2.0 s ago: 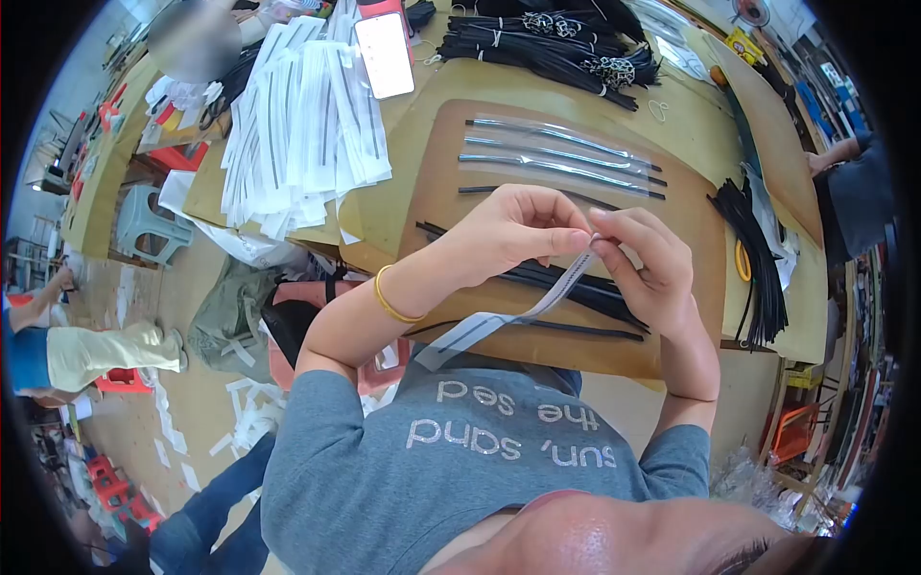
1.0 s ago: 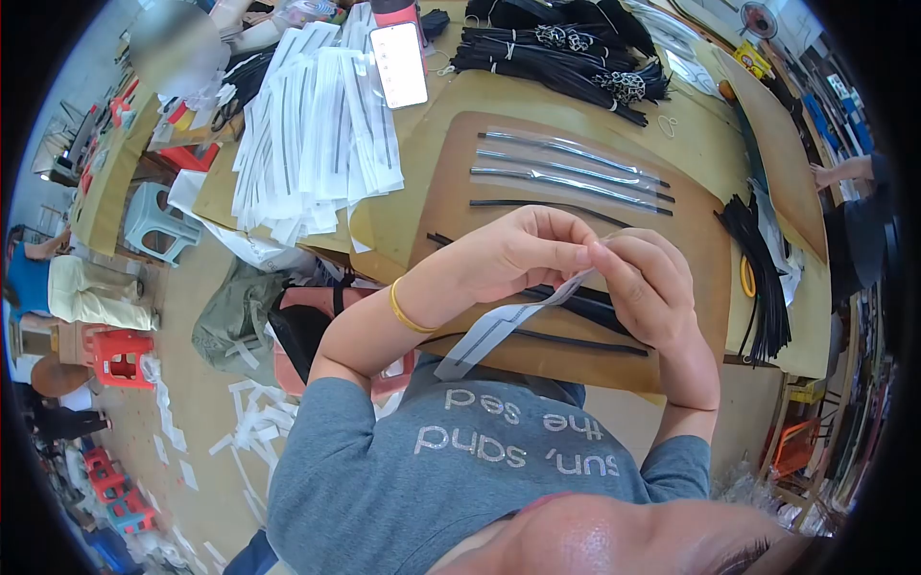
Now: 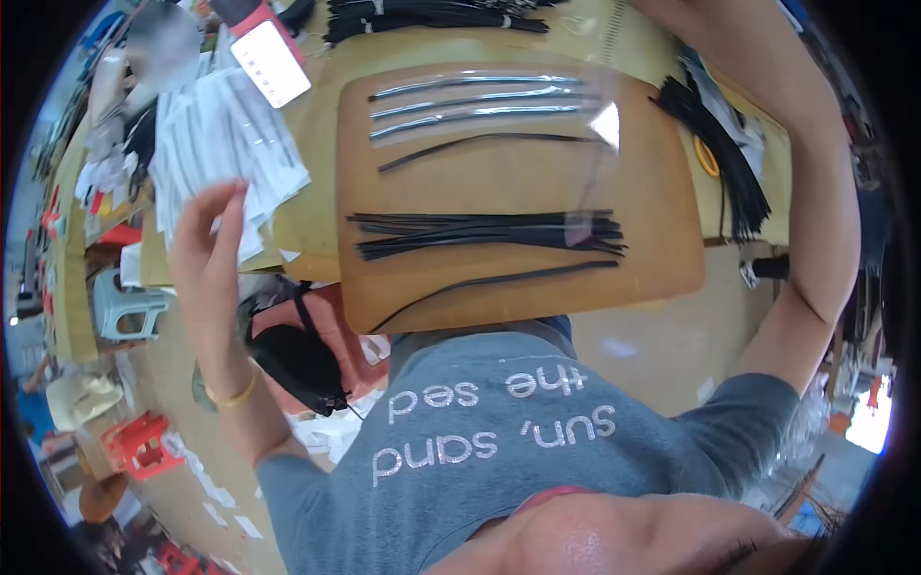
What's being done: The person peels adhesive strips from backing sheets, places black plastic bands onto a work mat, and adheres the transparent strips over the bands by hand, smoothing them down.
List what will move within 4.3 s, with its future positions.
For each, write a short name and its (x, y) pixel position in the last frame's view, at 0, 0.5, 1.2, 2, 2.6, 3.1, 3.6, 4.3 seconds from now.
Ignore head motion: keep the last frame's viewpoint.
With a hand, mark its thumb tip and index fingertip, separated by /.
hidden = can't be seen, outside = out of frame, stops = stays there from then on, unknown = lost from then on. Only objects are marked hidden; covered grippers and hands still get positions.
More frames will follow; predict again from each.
transparent adhesive strip: (607, 93) (504, 88) (573, 93) (504, 149) (503, 163) (504, 170) (496, 170) (492, 161)
left hand: (239, 210)/(234, 190) (471, 189)/(469, 143) (394, 159)/(403, 150) (352, 166)/(348, 177) (379, 159)/(377, 167) (382, 183)/(379, 186) (364, 175)/(360, 182) (383, 175)/(379, 175)
right hand: outside outside (739, 29)/(731, 23) (672, 158)/(674, 143) (612, 151)/(617, 154) (605, 146)/(611, 148) (604, 148)/(606, 146) (590, 124)/(595, 126)

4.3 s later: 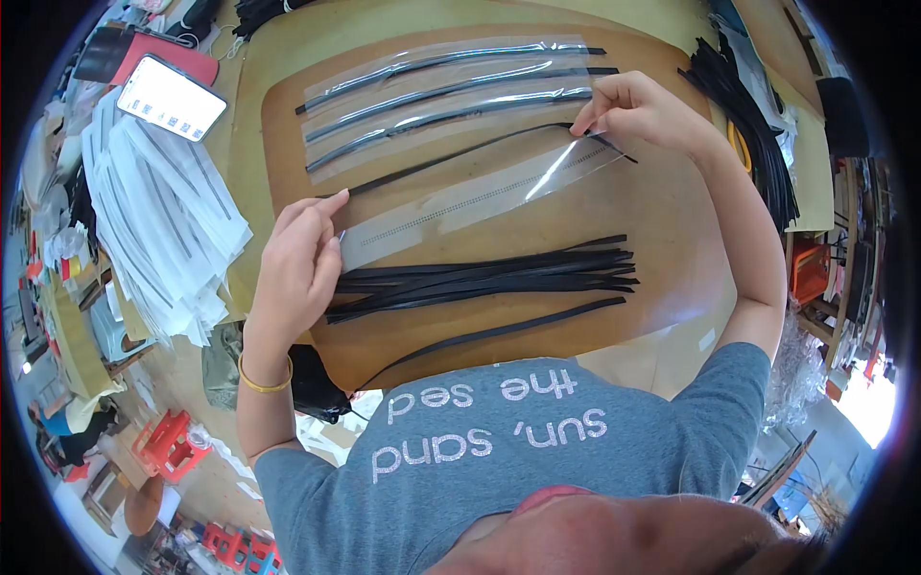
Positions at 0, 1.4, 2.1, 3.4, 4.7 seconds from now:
transparent adhesive strip: (468, 201) (493, 182) (472, 147) (456, 151) (431, 154)
black plastic band: (486, 142) (475, 137) (459, 146) stops
left hand: (326, 240)/(322, 243) (324, 223)/(318, 227) (306, 191)/(302, 204) (307, 189)/(300, 202) (316, 183)/(305, 187)
right hand: (606, 124)/(613, 127) (620, 134)/(630, 136) (590, 118)/(598, 115) (583, 129)/(540, 103) (455, 243)/(417, 171)

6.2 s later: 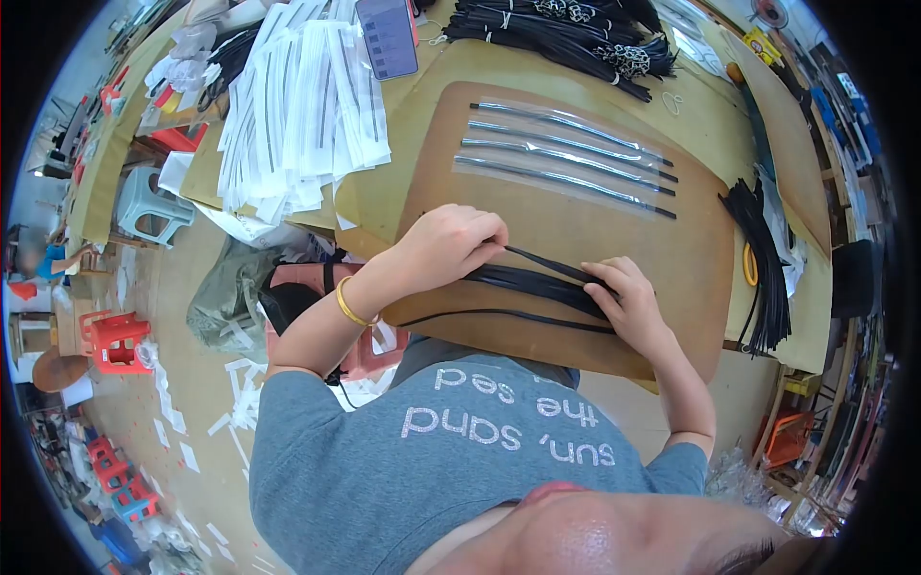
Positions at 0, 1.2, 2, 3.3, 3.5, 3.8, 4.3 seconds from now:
black plastic band: (540, 259) (548, 206) (622, 228) stops
transparent adhesive strip: hidden hidden (514, 269) (606, 208) (695, 238) (695, 198) (634, 173)
white backing sheet: hidden hidden (514, 269) (370, 299) hidden hidden hidden
left hand: (495, 251)/(492, 244) (304, 85)/(290, 86) (456, 300)/(435, 283) (322, 330)/(315, 335) (309, 290)/(304, 279) (606, 230)/(616, 125) (521, 204)/(532, 195)
right hand: (589, 287)/(590, 274) (589, 221)/(585, 214) (605, 203)/(581, 197) (808, 141)/(802, 129) (809, 153)/(806, 138) (832, 154)/(830, 132) (869, 178)/(867, 162)

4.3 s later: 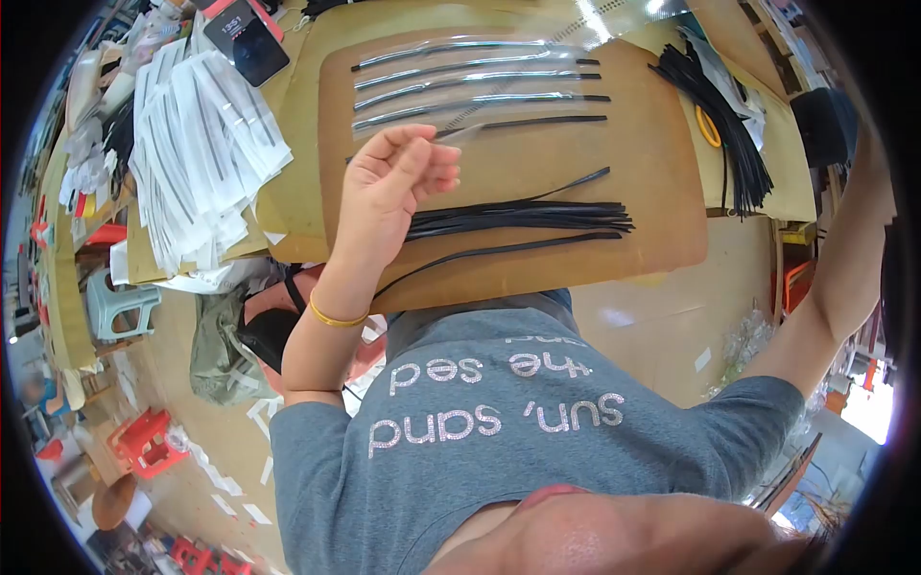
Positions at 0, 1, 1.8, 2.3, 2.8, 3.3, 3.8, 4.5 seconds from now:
black plastic band: (479, 126) (489, 129) (493, 135) (491, 119) (498, 114) (484, 115) (481, 121) (479, 127)
transparent adhesive strip: (525, 60) (491, 157) (507, 168) (508, 150) (498, 134) (486, 117) (490, 138) (494, 150)
left hand: (418, 144)/(430, 130) (376, 169)/(369, 170) (398, 192)/(398, 178) (390, 171)/(387, 173) (375, 151)/(370, 158) (358, 140)/(352, 151) (373, 164)/(368, 165) (385, 181)/(382, 180)

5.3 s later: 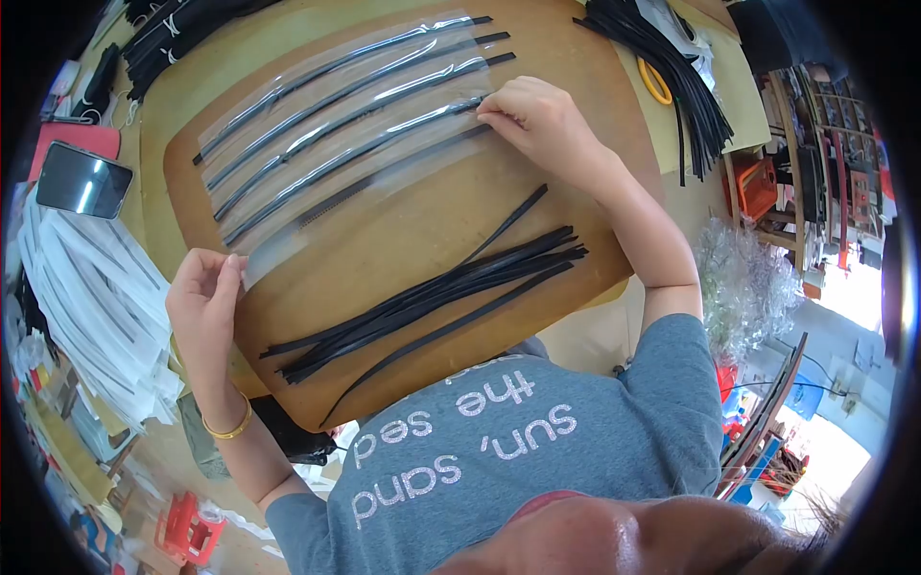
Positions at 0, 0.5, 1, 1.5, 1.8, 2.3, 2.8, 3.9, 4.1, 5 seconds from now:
black plastic band: (363, 183) (363, 183) (363, 183) (363, 183) (363, 183) (375, 183) (383, 173) (366, 188) stops
transparent adhesive strip: (360, 187) (361, 190) (360, 193) (363, 195) (365, 195) (371, 199) (380, 220) (362, 204) (362, 205) (375, 197)
left hand: (230, 257)/(230, 272) (232, 259)/(232, 270) (233, 264)/(232, 274) (234, 267)/(232, 277) (235, 266)/(232, 276) (235, 273)/(233, 282) (239, 289)/(235, 298) (231, 270)/(230, 278) (231, 268)/(229, 278) (231, 262)/(228, 269)
right hand: (485, 117)/(490, 112) (486, 118)/(484, 112) (488, 115)/(482, 110) (490, 116)/(483, 108) (488, 118)/(481, 109) (496, 122)/(488, 115) (508, 131)/(506, 126) (483, 120)/(480, 111) (488, 122)/(466, 88) (437, 218)/(373, 182)

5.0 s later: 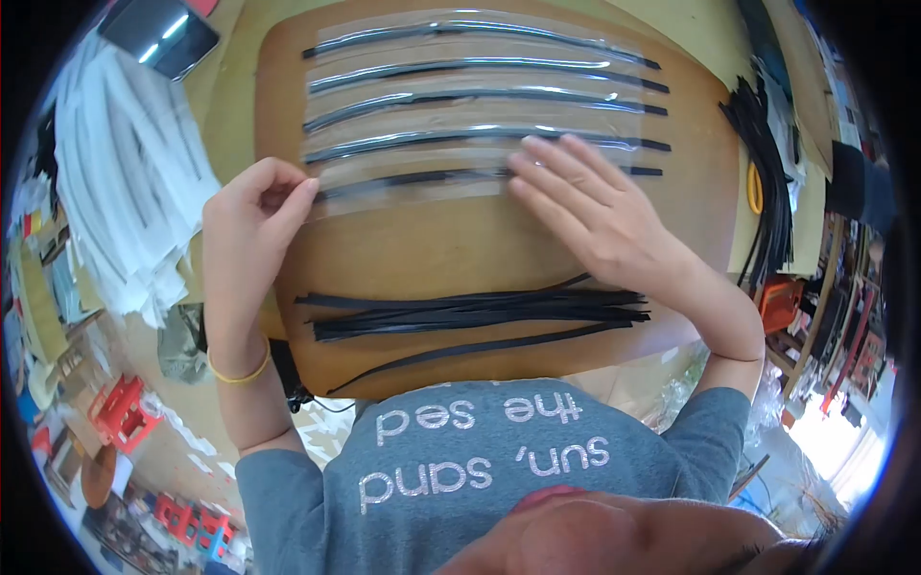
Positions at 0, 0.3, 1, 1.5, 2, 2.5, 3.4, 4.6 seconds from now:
transparent adhesive strip: (475, 178) (470, 173) (469, 142) stops
black plastic band: hidden hidden hidden hidden hidden (467, 332) (450, 273) (720, 430)
left hand: (307, 184)/(298, 190) (310, 180)/(304, 183) (306, 186)/(290, 166) (538, 244)/(587, 164) (392, 261)/(411, 183) (366, 331)/(363, 316) (97, 246)/(95, 257) (492, 467)/(473, 470)
right hand: (551, 236)/(512, 174) (486, 296)/(445, 189) (407, 283)/(362, 197) (646, 186)/(647, 164) (619, 216)/(609, 175) (565, 301)/(564, 292) (519, 241)/(511, 217) (544, 499)/(544, 520)

